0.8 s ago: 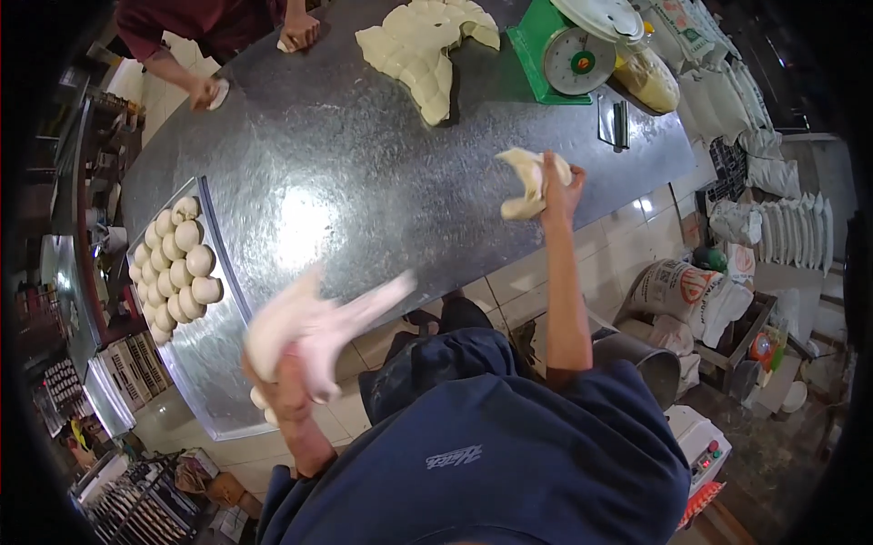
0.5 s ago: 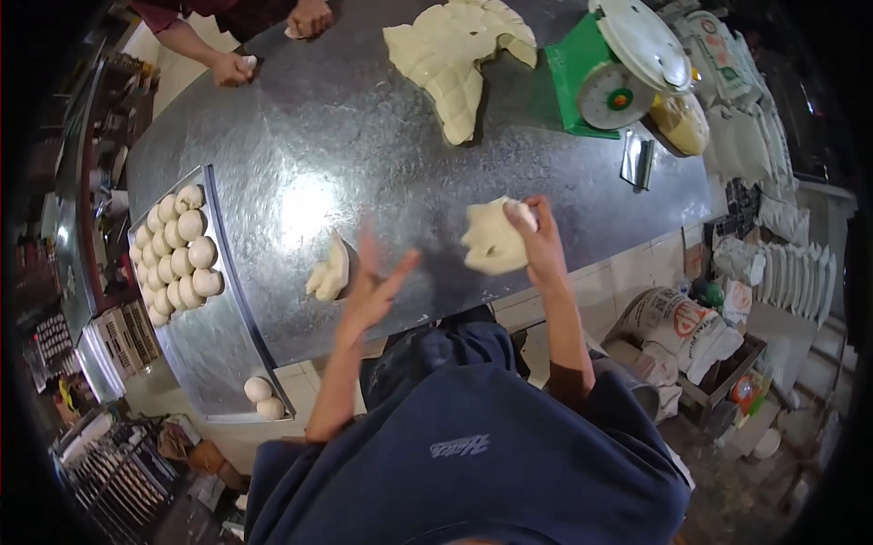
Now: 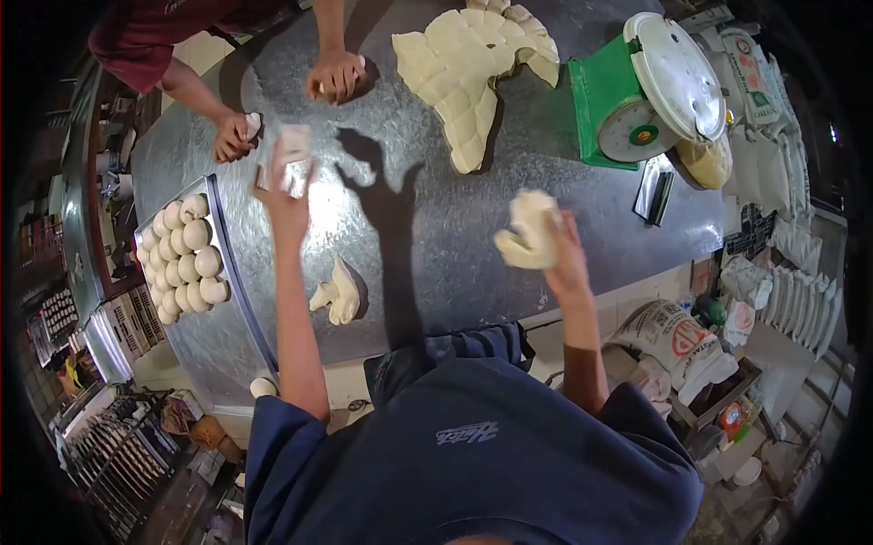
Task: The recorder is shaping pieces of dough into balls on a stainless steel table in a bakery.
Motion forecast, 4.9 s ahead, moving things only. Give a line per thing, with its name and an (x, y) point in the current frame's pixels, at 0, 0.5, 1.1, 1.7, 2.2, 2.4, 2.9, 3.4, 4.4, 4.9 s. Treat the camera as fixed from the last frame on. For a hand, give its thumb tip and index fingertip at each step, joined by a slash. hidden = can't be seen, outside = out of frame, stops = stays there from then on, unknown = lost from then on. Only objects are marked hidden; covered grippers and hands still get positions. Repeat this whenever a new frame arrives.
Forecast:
white dough piece: (338, 293) (341, 255) (311, 295) (310, 296) (301, 273) (330, 323) (286, 232) (355, 321) (277, 381) (250, 403)
white dough piece: (528, 230) (511, 185) (502, 262) (485, 284) (501, 236) (495, 297) (514, 214) (459, 312) (239, 374) (242, 383)
white dough piece: (292, 147) (329, 137) (329, 137) (329, 137) (329, 137) (329, 137) hidden hidden hidden hidden
left hand: (310, 178)/(277, 157) (345, 255)/(335, 251) (314, 290)/(291, 276) (296, 305)/(303, 292) (302, 276)/(299, 271) (325, 295)/(315, 288) (304, 227)/(283, 224) (374, 312)/(355, 295) (243, 380)/(230, 375) (504, 230)/(483, 203)
right hand: (554, 224)/(554, 221) (500, 177)/(514, 181) (504, 248)/(521, 245) (469, 294)/(479, 292) (492, 236)/(509, 229) (484, 279)/(503, 270) (518, 203)/(529, 202) (453, 298)/(452, 287) (337, 378)/(341, 371) (640, 167)/(654, 168)

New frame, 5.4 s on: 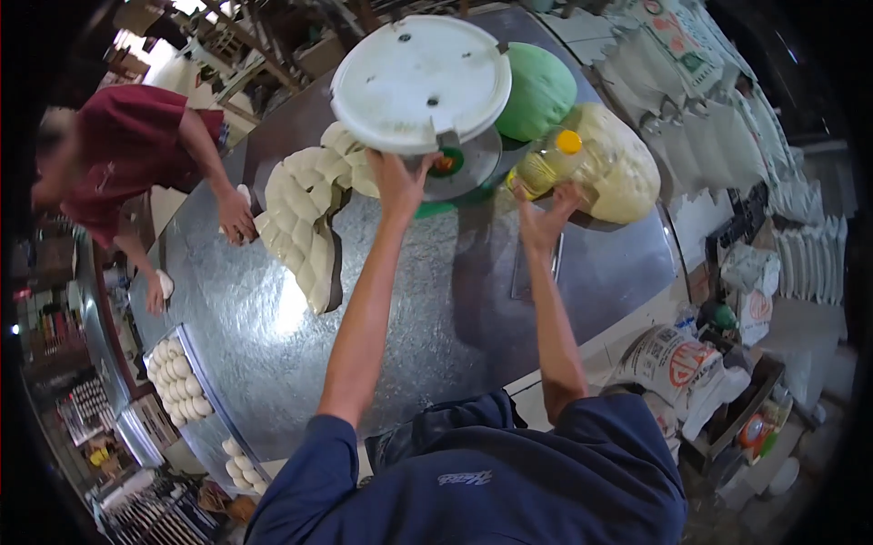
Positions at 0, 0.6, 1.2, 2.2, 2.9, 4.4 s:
green kitchen scale: (434, 136) (429, 105) stops
cooking oil bottle with yellow label: (546, 166) (403, 371) (475, 393) (495, 148) stops
metal dough scraper: (533, 267) (533, 267) (533, 267) (533, 267) (540, 77) (544, 97)
left hand: (435, 156)/(401, 129) (346, 362)/(325, 355) (360, 373)/(342, 364) (407, 263)/(371, 261) (534, 257)/(505, 233) (615, 139)/(571, 139)
right hand: (518, 184)/(559, 180) (391, 332)/(394, 344) (462, 360)/(467, 367) (502, 201)/(537, 165) (548, 81)/(567, 70) (585, 200)/(586, 198)

